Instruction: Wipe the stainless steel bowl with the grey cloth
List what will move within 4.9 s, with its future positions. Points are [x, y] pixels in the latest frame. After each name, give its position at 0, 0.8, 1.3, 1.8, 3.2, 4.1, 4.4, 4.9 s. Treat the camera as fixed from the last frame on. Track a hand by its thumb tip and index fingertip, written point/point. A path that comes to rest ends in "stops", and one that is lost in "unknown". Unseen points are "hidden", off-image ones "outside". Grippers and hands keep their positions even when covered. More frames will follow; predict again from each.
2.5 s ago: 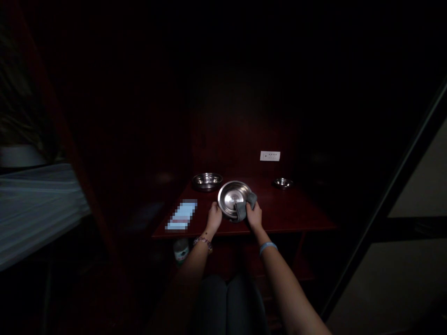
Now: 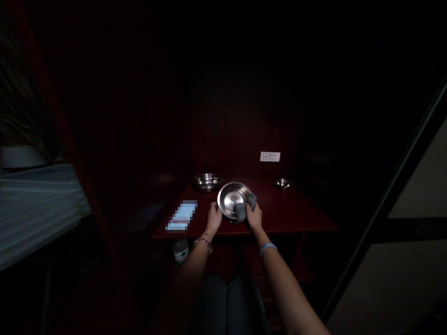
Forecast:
left hand: [222, 206]/[221, 206] [222, 206]/[222, 207] [221, 207]/[221, 207] [222, 206]/[222, 207] [218, 200]/[221, 205] [230, 206]/[228, 199] stops

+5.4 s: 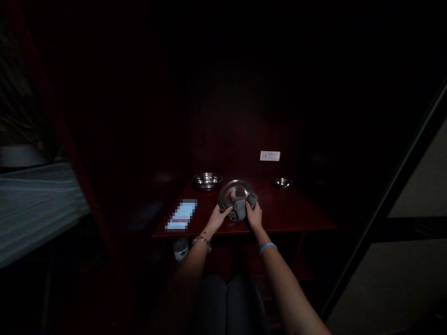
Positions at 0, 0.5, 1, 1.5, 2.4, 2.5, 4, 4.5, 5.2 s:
left hand: [232, 207]/[229, 200] [224, 203]/[219, 193] [233, 207]/[229, 199] [233, 207]/[228, 199] [230, 206]/[227, 200] [229, 206]/[226, 200] [227, 206]/[226, 197] [221, 199]/[222, 195] [226, 203]/[223, 196]

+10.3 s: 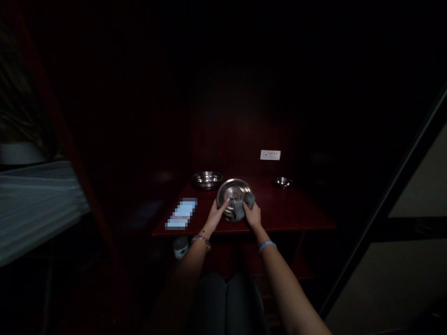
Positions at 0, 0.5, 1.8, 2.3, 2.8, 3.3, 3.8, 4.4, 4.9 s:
left hand: [228, 200]/[225, 195] [226, 199]/[225, 195] [214, 197]/[211, 199] [214, 199]/[215, 201] stops

